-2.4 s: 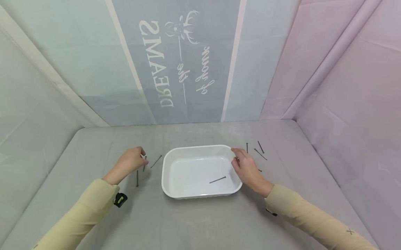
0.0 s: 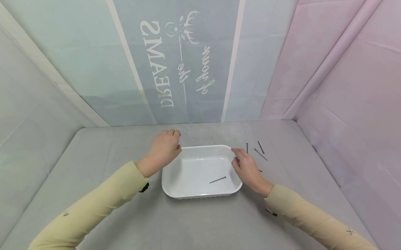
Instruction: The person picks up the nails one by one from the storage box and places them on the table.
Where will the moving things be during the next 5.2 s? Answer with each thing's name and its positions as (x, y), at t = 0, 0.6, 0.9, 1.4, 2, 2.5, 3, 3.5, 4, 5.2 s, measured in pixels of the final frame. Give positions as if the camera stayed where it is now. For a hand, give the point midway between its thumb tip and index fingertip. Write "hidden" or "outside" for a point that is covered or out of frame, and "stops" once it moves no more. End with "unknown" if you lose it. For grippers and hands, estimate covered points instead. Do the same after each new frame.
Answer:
left hand: (179, 142) (191, 141) (196, 143) (203, 147) (210, 153) (217, 157) (223, 162) (225, 168) (224, 175) (228, 176)

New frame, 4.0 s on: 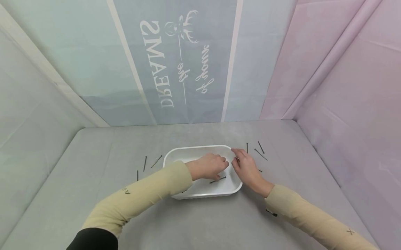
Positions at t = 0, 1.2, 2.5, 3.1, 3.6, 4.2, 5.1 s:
long dark metal nail: (218, 180) (221, 177) hidden hidden hidden hidden (212, 162)
left hand: (224, 174) (228, 175) (225, 173) (223, 171) (222, 170) (218, 167) (215, 164)

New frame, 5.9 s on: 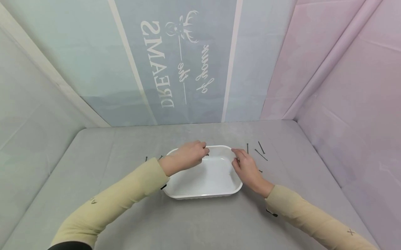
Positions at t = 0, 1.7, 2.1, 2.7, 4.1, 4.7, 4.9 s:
long dark metal nail: (203, 156) (191, 139) (187, 136) (180, 133) (161, 134) (157, 136) (156, 138)
left hand: (205, 158) (194, 142) (189, 139) (183, 135) (164, 135) (160, 138) (159, 139)

